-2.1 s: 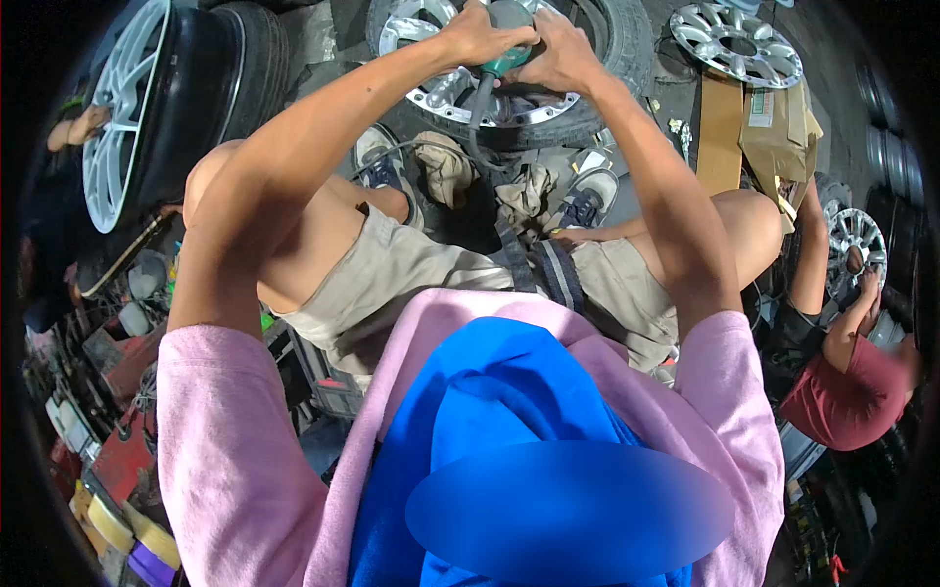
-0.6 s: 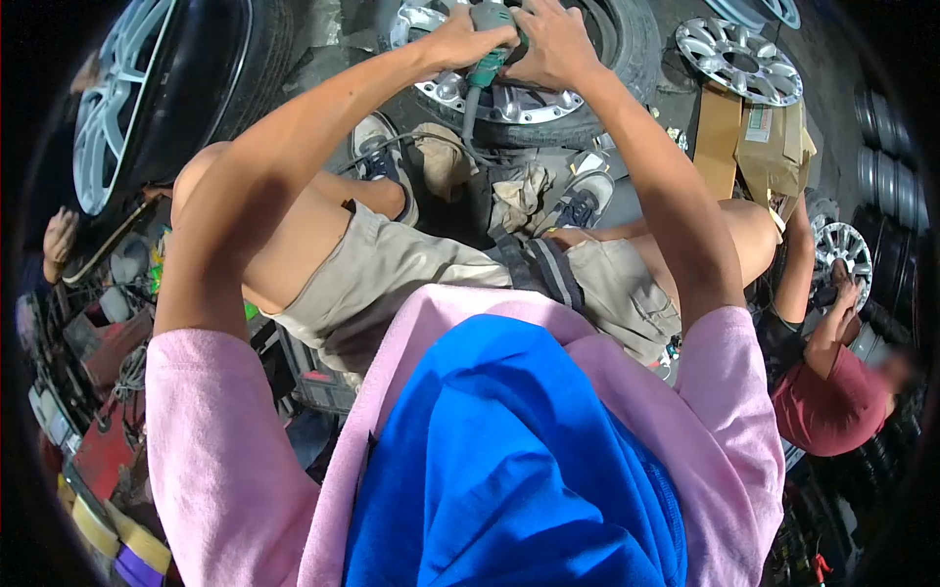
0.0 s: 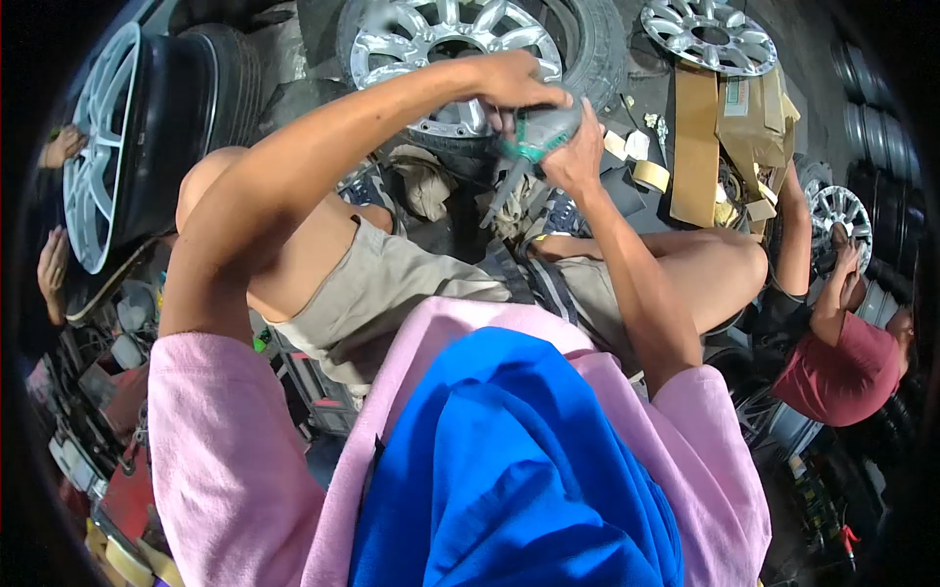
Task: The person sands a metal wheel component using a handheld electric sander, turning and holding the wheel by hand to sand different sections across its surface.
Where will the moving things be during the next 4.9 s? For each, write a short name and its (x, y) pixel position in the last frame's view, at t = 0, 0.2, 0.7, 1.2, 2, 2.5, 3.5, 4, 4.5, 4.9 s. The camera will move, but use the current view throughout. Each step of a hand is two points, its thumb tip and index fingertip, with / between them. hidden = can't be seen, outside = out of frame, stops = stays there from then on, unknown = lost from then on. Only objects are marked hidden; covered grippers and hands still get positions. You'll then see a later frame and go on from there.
green and gray electric sander: (538, 129) (551, 137) (518, 126) (512, 136) (497, 103) (464, 46) (428, 79) (431, 76) (472, 94) (522, 148)
left hand: (572, 102)/(532, 88) (485, 48)/(459, 31) (421, 72)/(399, 64) (396, 53)/(395, 58) (398, 53)/(396, 59) (395, 54)/(395, 59) (394, 57)/(394, 63) (397, 53)/(394, 56) (399, 55)/(396, 57) (415, 60)/(400, 34)
right hand: (522, 137)/(559, 98) (534, 126)/(554, 122) (497, 116)/(522, 109) (492, 118)/(525, 111) (473, 97)/(516, 78) (454, 66)/(474, 29) (442, 81)/(429, 42) (446, 76)/(440, 41) (447, 116)/(478, 72) (491, 146)/(541, 129)

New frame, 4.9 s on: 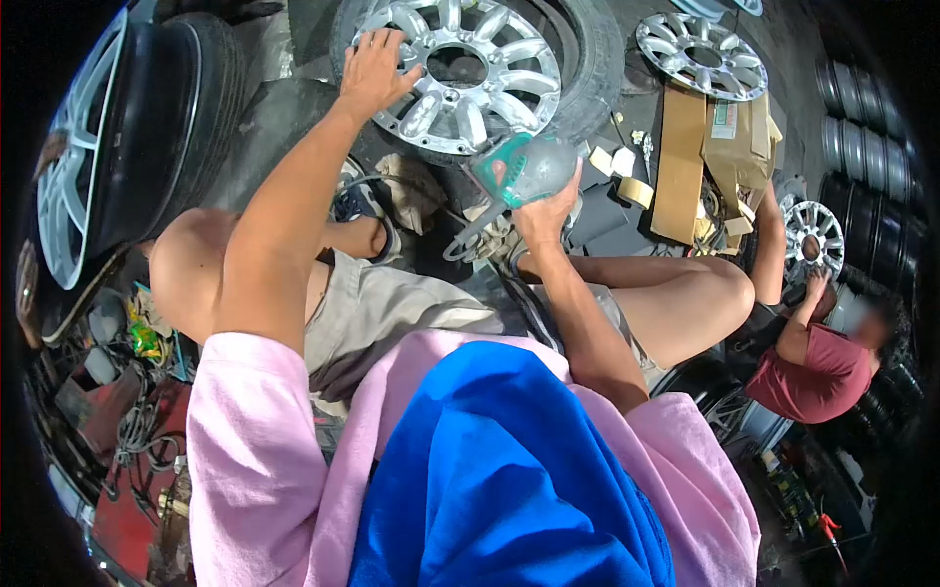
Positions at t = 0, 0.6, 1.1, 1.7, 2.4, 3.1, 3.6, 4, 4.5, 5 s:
green and gray electric sander: (526, 170) (522, 128) (528, 122) (462, 82) (441, 96) (465, 81) (505, 179) (469, 174) (500, 176) (463, 86)
left hand: (416, 67)/(402, 38) (415, 68)/(389, 33) (395, 72)/(374, 67) (448, 76)/(429, 31) (444, 115)/(454, 44) (474, 102)/(486, 29) (510, 202)/(530, 131) (468, 190)/(496, 123) (505, 196)/(529, 130) (485, 116)/(470, 34)
right hand: (496, 167)/(545, 152) (499, 129)/(547, 109) (504, 126)/(549, 101) (450, 96)/(473, 51) (448, 111)/(456, 48) (474, 91)/(483, 51) (485, 173)/(524, 134) (462, 165)/(493, 123) (486, 177)/(520, 132) (471, 83)/(482, 43)

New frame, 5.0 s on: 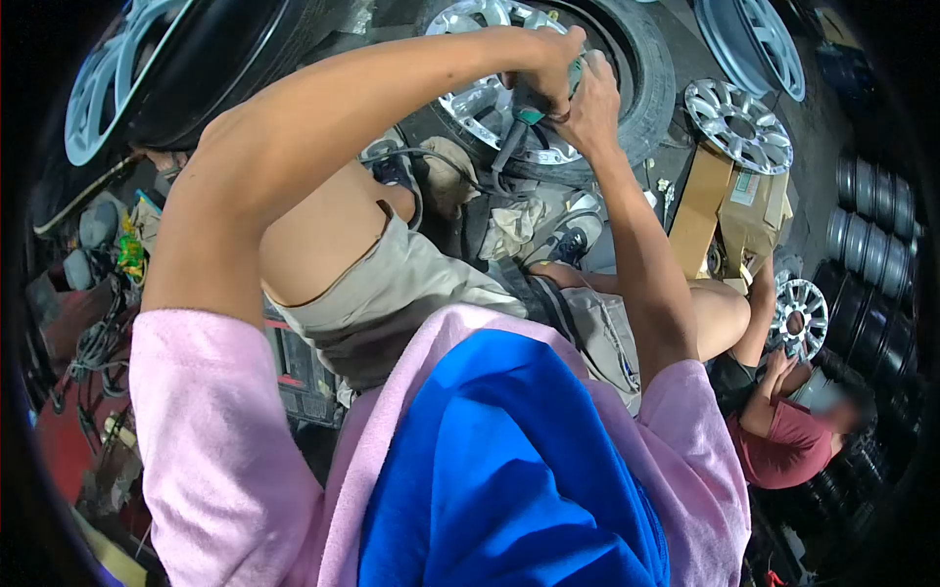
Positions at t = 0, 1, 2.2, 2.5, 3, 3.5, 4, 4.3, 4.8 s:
green and gray electric sander: (546, 91) (501, 80) (548, 148) (553, 154) (562, 177) (545, 163) (561, 91) (566, 144) (562, 90)
left hand: (563, 122)/(566, 48) (521, 95)/(502, 45) (545, 178)/(569, 105) (542, 184)/(587, 112) (531, 197)/(583, 149) (593, 203)/(597, 176) (574, 117)/(583, 57) (571, 168)/(589, 101) (577, 117)/(582, 56)
right hand: (551, 91)/(573, 60) (508, 100)/(524, 57) (535, 160)/(567, 123) (529, 149)/(576, 126) (531, 172)/(580, 152) (552, 174)/(573, 161) (543, 107)/(580, 80) (536, 152)/(571, 111) (545, 106)/(574, 77)

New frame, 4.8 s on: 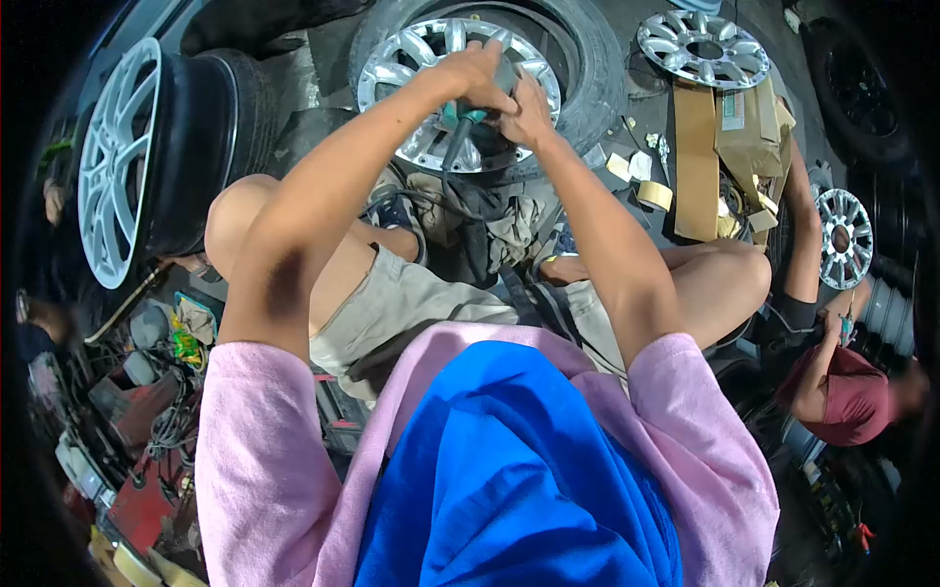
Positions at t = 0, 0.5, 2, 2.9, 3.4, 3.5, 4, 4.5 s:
green and gray electric sander: (489, 91) (508, 90) (475, 90) (455, 101) (451, 100) (448, 93) (487, 92) (469, 91)
left hand: (508, 111)/(493, 51) (532, 107)/(503, 48) (501, 101)/(464, 62) (477, 108)/(454, 70) (476, 105)/(449, 65) (475, 99)/(446, 58) (508, 108)/(489, 55) (491, 106)/(474, 58)
right hand: (483, 113)/(498, 73) (505, 109)/(516, 68) (472, 120)/(492, 73) (461, 130)/(475, 82) (463, 132)/(474, 78) (459, 125)/(473, 75) (480, 124)/(501, 83) (473, 120)/(491, 80)

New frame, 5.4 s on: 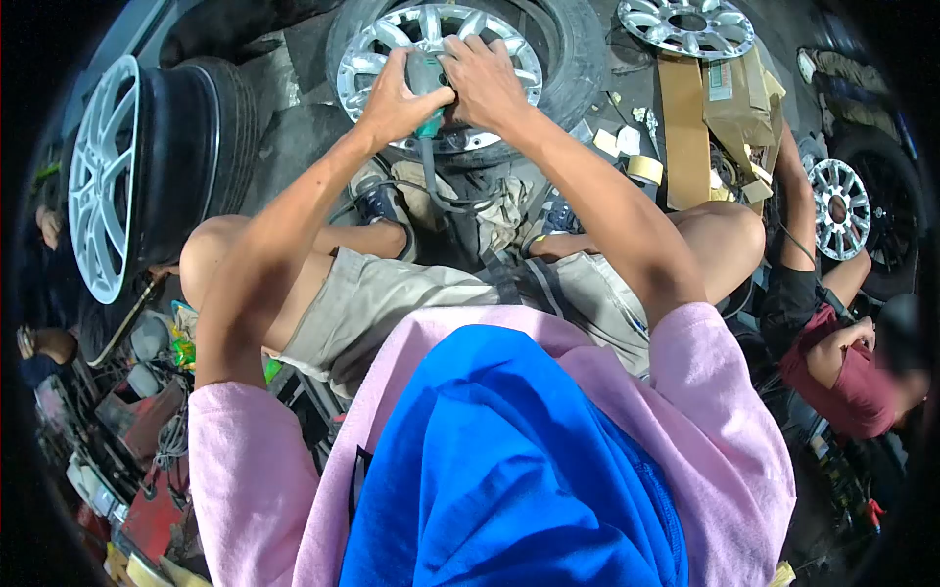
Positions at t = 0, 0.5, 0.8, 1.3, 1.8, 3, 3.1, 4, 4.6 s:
green and gray electric sander: (426, 88) (513, 136) (485, 137) (469, 98) (463, 104) (481, 98) (466, 83) (563, 122) (566, 122)
silver spoked wheel face: (438, 76) (438, 76) (438, 76) (438, 76) (438, 76) (439, 74) (437, 74) (431, 91) (436, 108)
left hand: (448, 94)/(417, 53) (518, 159)/(513, 98) (534, 180)/(532, 123) (480, 123)/(462, 62) (474, 134)/(462, 66) (370, 147)/(377, 78) (371, 146)/(375, 78) (442, 108)/(410, 118) (420, 29)/(398, 21)
right hand: (450, 100)/(445, 65) (490, 148)/(517, 115) (508, 159)/(532, 134) (461, 119)/(478, 74) (470, 127)/(476, 80) (459, 93)/(495, 85) (452, 77)/(485, 78) (541, 114)/(579, 110) (544, 115)/(585, 107)

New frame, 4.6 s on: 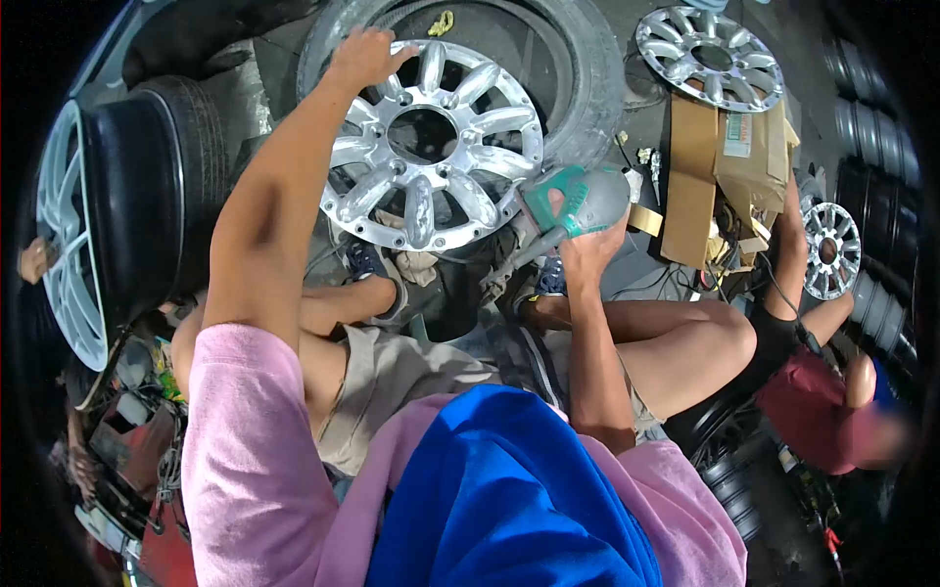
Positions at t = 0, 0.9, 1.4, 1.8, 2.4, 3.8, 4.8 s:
green and gray electric sander: (576, 201) (570, 266) (540, 251) (534, 239) (533, 233) (552, 250) (499, 250)
silver spoked wheel face: (425, 138) (418, 149) (431, 164) stops
left hand: (412, 53)/(386, 39) (388, 38)/(352, 29) (458, 51)/(415, 31) (463, 57)/(423, 37) (472, 60)/(429, 40) (475, 53)/(438, 30) (451, 54)/(421, 29)
right hand: (553, 194)/(599, 181) (545, 266)/(595, 236) (511, 257)/(558, 223) (511, 239)/(552, 209) (517, 240)/(554, 209) (530, 252)/(565, 223) (501, 257)/(536, 234)

